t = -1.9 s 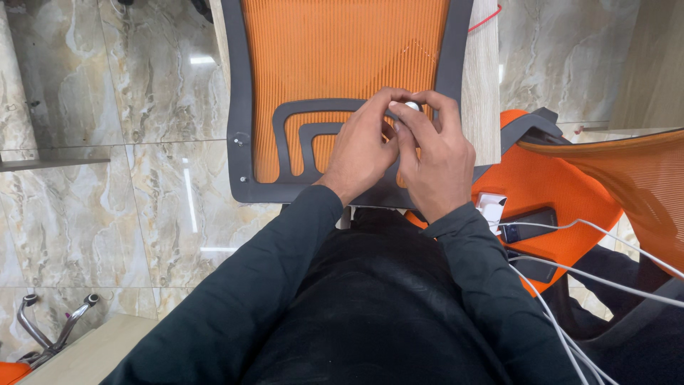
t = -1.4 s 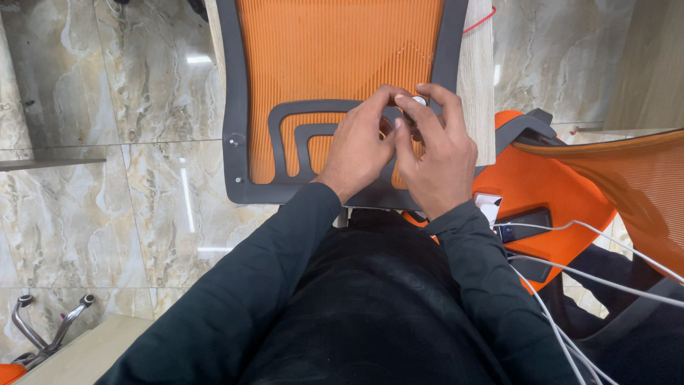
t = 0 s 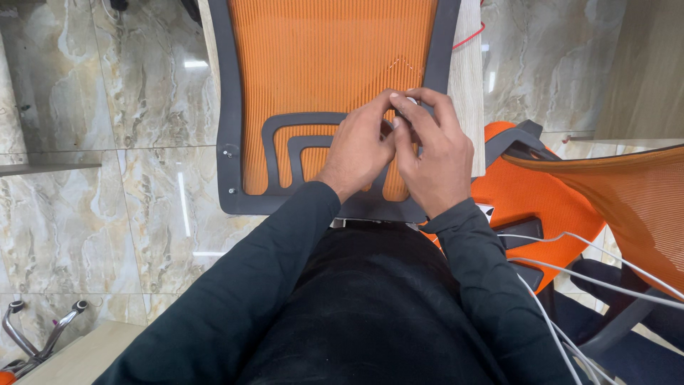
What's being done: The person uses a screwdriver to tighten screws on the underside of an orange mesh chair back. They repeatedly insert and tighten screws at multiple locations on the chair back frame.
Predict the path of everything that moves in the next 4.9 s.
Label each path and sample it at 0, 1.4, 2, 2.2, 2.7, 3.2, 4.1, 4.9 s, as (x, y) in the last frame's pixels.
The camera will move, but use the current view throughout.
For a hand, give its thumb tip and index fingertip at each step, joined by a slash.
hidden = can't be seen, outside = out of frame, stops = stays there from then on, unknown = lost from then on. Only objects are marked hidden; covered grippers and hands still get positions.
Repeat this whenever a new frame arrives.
orange mesh chair back: (331, 86) (331, 86) (331, 86) (331, 86) (331, 86) (331, 86) (331, 86) (343, 130)
red and black screwdriver: (410, 108) (415, 103) (415, 106) (427, 109) (431, 120) (434, 136) (448, 153) (461, 156)
left hand: (400, 130)/(401, 102) (403, 125)/(404, 99) (401, 136)/(401, 103) (393, 170)/(389, 121) (375, 185)/(379, 144) (380, 186)/(375, 153) (383, 212)/(374, 163) (380, 203)/(377, 178)
right hand: (398, 122)/(395, 98) (406, 119)/(402, 97) (404, 121)/(404, 93) (404, 122)/(409, 98) (418, 124)/(425, 103) (416, 125)/(433, 106) (429, 143)/(458, 111) (443, 145)/(462, 126)

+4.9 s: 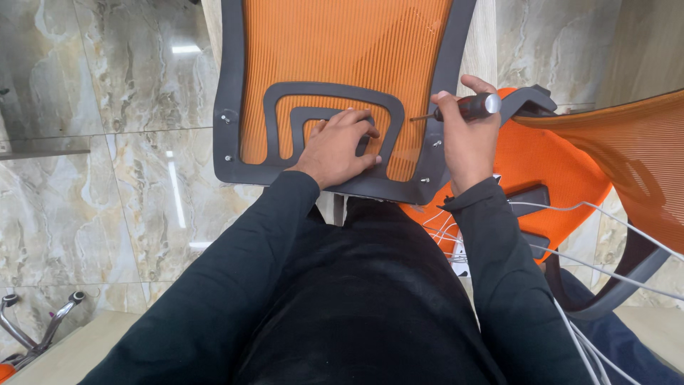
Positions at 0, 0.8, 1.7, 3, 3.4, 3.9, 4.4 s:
orange mesh chair back: (340, 66) (328, 55) (331, 63) (324, 63) (322, 71) (326, 62) (325, 73)
red and black screwdriver: (462, 109) (426, 85) (417, 93) (413, 82) (416, 79) (419, 91) (417, 117)
left hand: (378, 162)/(375, 137) (257, 109)/(246, 76) (240, 90)/(211, 38) (244, 115)/(197, 73) (250, 126)/(199, 96) (244, 80)/(212, 92) (244, 83)/(214, 94)
right hand: (443, 97)/(463, 78) (407, 87)/(441, 63) (411, 110)/(424, 84) (404, 100)/(438, 62) (408, 95)/(438, 56) (410, 109)/(449, 65) (408, 132)/(445, 97)

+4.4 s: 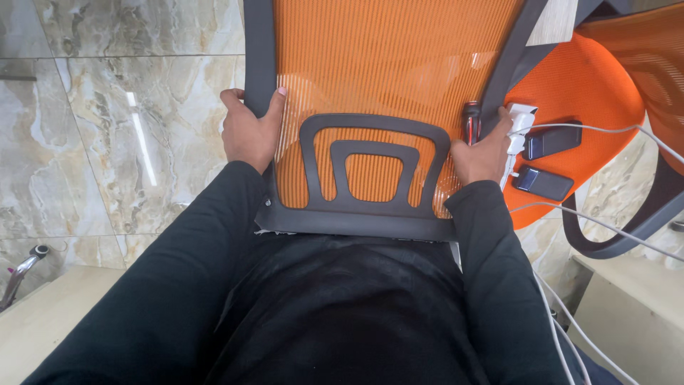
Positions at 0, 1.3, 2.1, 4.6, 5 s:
orange mesh chair back: (383, 83) (378, 86) (384, 105) (356, 109) (366, 134)
red and black screwdriver: (471, 126) (472, 115) (479, 126) (456, 133) (496, 143)
left hand: (283, 90)/(242, 94) (286, 73)/(262, 97) (289, 76)/(275, 97) (363, 111)/(348, 104) (451, 181)/(452, 146)
right hand: (459, 143)/(507, 108) (462, 132)/(513, 94) (468, 139)/(512, 104) (444, 139)/(466, 107) (489, 139)/(513, 108)

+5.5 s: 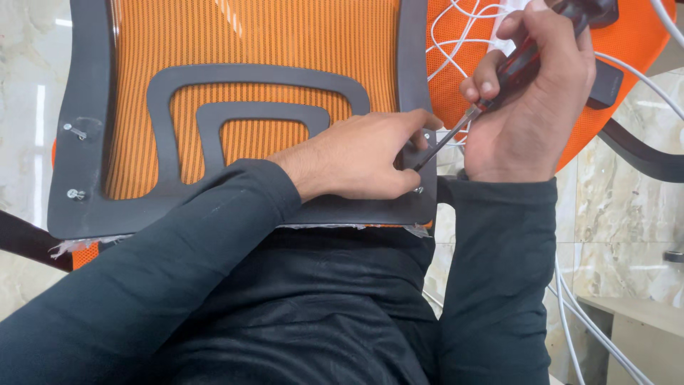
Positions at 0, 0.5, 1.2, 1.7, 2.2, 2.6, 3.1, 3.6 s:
orange mesh chair back: (256, 53) (254, 39) outside outside (250, 4) (252, 5) (243, 17) (241, 12)
red and black screwdriver: (508, 80) (529, 76) (505, 57) (452, 77) (413, 77) (389, 91) (572, 57) (588, 58)
silver screw: (426, 136) (420, 127) hidden hidden hidden hidden (414, 117) (414, 114)
left hand: (410, 175)/(435, 119) (412, 133)/(421, 99) (412, 110)/(419, 103) (410, 111)/(407, 99) (402, 119)/(402, 112) (405, 109)/(418, 90) (407, 117)/(415, 108) (406, 117)/(412, 109)
right hand: (546, 22)/(540, 24) outside/(571, 0) outside outside (505, 8)/outside outside outside outside/(614, 34)

